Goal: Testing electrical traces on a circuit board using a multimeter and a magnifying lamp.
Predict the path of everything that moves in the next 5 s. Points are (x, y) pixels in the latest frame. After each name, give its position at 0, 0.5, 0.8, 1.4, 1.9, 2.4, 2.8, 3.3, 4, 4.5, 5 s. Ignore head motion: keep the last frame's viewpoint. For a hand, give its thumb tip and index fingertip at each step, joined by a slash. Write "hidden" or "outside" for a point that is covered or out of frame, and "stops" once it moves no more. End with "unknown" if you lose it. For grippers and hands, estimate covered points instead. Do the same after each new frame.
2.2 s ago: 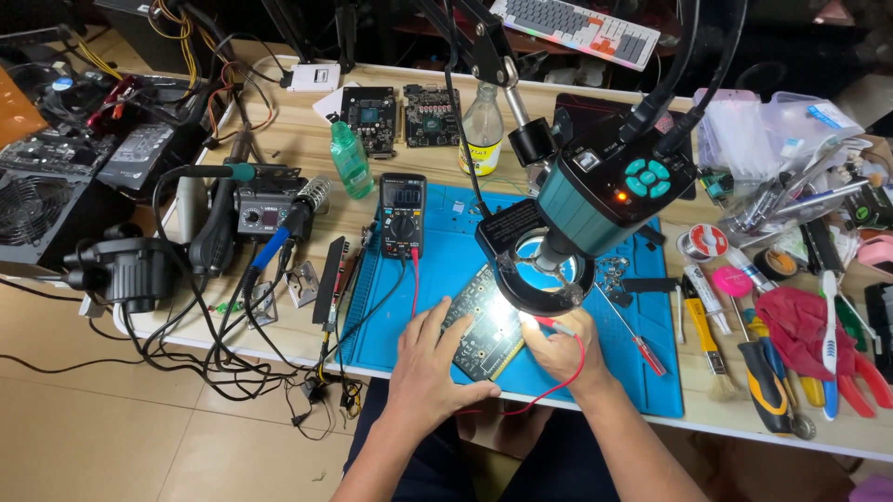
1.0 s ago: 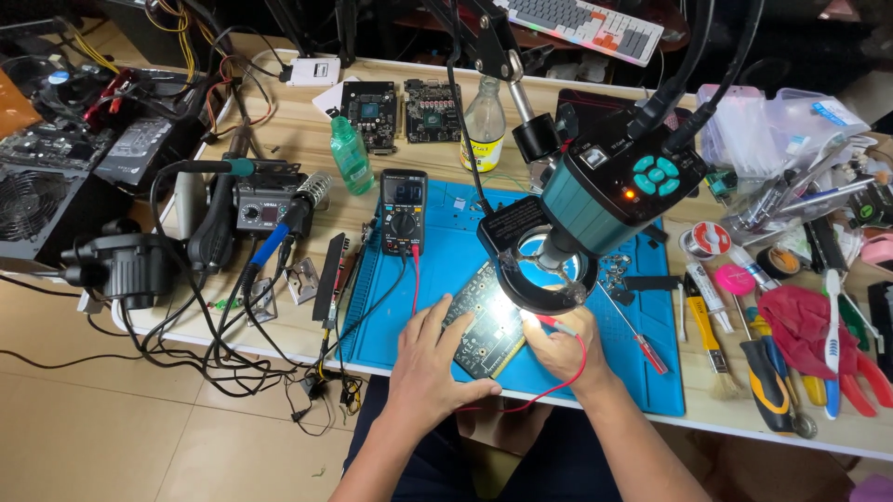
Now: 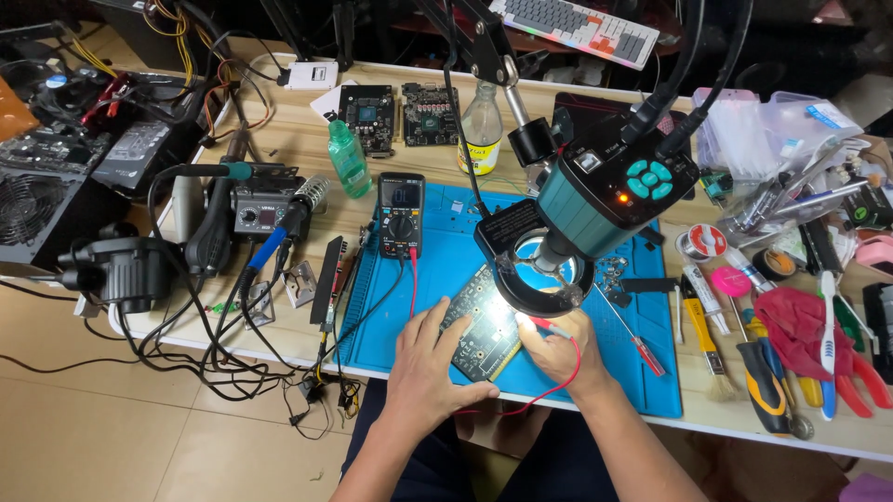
right hand: (519, 312)/(515, 313) (519, 312)/(516, 316) (518, 314)/(516, 315) (520, 312)/(516, 310) (522, 310)/(520, 320) (520, 312)/(518, 317) (521, 312)/(515, 312) (522, 313)/(517, 316) (525, 315)/(525, 327) (525, 316)/(528, 331) (523, 314)/(522, 322)

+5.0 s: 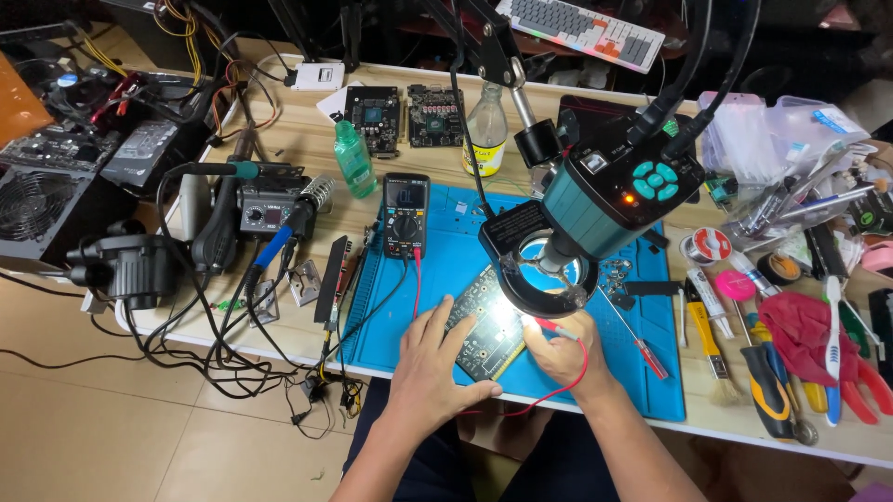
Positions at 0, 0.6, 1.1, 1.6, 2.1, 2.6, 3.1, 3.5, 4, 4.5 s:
graphics card circuit board: (488, 323) (490, 324) (492, 323) (489, 323) (482, 319) (487, 314) (490, 317) (496, 319) (494, 318) (516, 310)
red multimeter probe: (554, 326) (555, 325) (574, 318) (565, 324) (563, 323) (568, 317) (589, 313) (598, 309) (591, 313) hidden
left hand: (498, 390)/(473, 317) (498, 390)/(473, 317) (497, 390)/(473, 318) (493, 390)/(466, 311) (486, 379)/(460, 309) (479, 373)/(456, 301) (462, 344)/(437, 299) (448, 334)/(446, 312) (442, 338)/(450, 320) (458, 345)/(470, 334)
right hand: (527, 315)/(525, 323) (526, 314)/(524, 321) (552, 299)/(550, 283) (553, 305)/(553, 332) (549, 309)/(553, 333) (539, 294)/(545, 290) (552, 297)/(560, 287) (556, 292)/(568, 282) (551, 287)/(558, 277) (590, 278)/(582, 266)

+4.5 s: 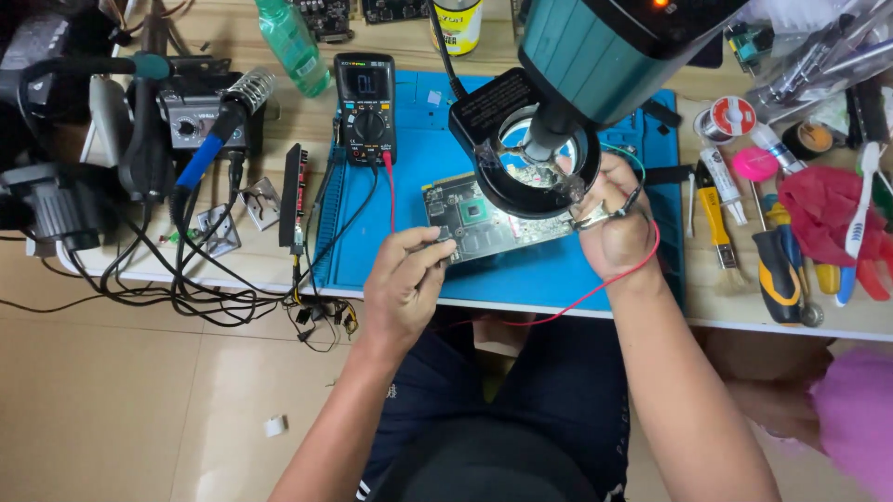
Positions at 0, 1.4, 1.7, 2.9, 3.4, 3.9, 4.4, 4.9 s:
graphics card circuit board: (502, 213) (467, 217) (467, 216) (466, 216) (466, 219) (462, 215) (465, 209) hidden
red multimeter probe: hidden (613, 213) (601, 218) (604, 202) (579, 223) stops
left hand: (439, 258)/(452, 245) (466, 270)/(412, 211) (469, 267)/(420, 213) (475, 267)/(426, 205) (480, 267)/(423, 202) (474, 262)/(426, 207) (459, 247)/(442, 209) (577, 146)/(498, 25)
right hand: (588, 168)/(578, 155) (588, 197)/(552, 186) (534, 221)/(541, 192) (598, 185)/(591, 156) (563, 204)/(558, 193) (554, 197)/(539, 197) (544, 200)/(534, 182) (553, 202)/(546, 183)

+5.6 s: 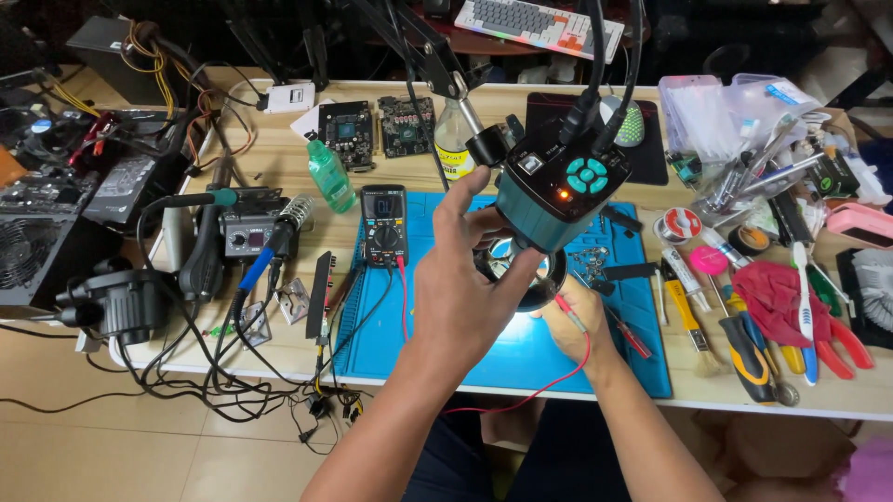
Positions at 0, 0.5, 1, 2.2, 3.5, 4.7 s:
left hand: (536, 254)/(479, 176) (538, 254)/(481, 173) (536, 257)/(481, 173) (537, 255)/(480, 170) (457, 324)/(413, 271) (489, 344)/(446, 280)
right hand: (538, 305)/(539, 297) (538, 304)/(540, 302) (538, 303)/(541, 306) (537, 297)/(539, 304) (538, 293)/(533, 300) (537, 286)/(531, 293)

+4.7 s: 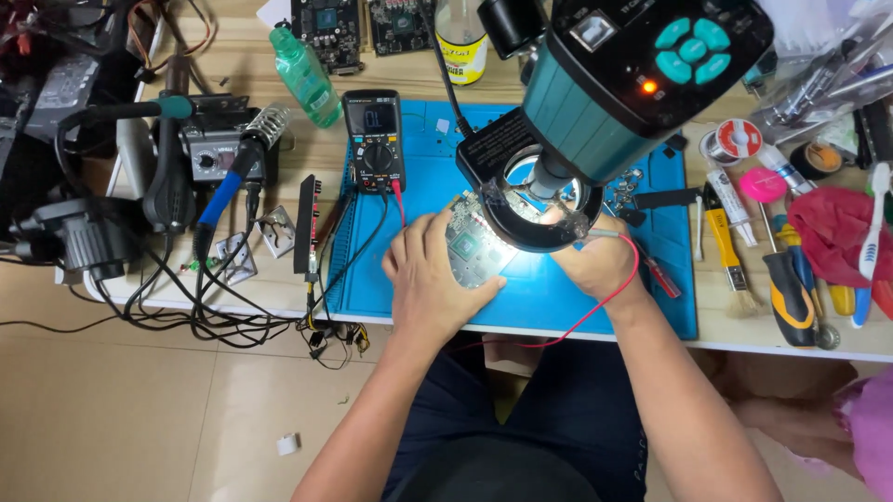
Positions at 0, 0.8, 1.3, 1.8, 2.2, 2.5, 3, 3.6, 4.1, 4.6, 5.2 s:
graphics card circuit board: (479, 240) (478, 244) (478, 250) (460, 282) stops
red multimeter probe: (597, 233) (593, 236) (591, 236) (575, 247) (567, 296) (530, 360) (546, 325) (585, 280) (568, 268) stops
black and red PCIe riser board: (308, 224) (308, 224) (308, 224) (308, 224) (293, 216) (301, 229) (414, 243) (471, 254) (489, 244) (492, 247) (493, 252)
left hand: (496, 285)/(448, 213) (498, 291)/(452, 216) (503, 293)/(460, 226) (339, 236)/(307, 207) (286, 237)/(281, 219) (280, 254)/(280, 233) (391, 250)/(399, 226) (482, 278)/(465, 215) (491, 274)/(477, 214) (491, 278)/(479, 220) (490, 280)/(480, 224)
right hand: (554, 222)/(548, 229) (553, 228)/(551, 233) (554, 231)/(551, 230) (572, 235)/(562, 255) (554, 309)/(539, 284) (530, 330)/(512, 326) (522, 329)/(521, 311) (618, 260)/(552, 257) (544, 262)/(545, 251) (569, 256)/(547, 258) (559, 255)/(546, 255)

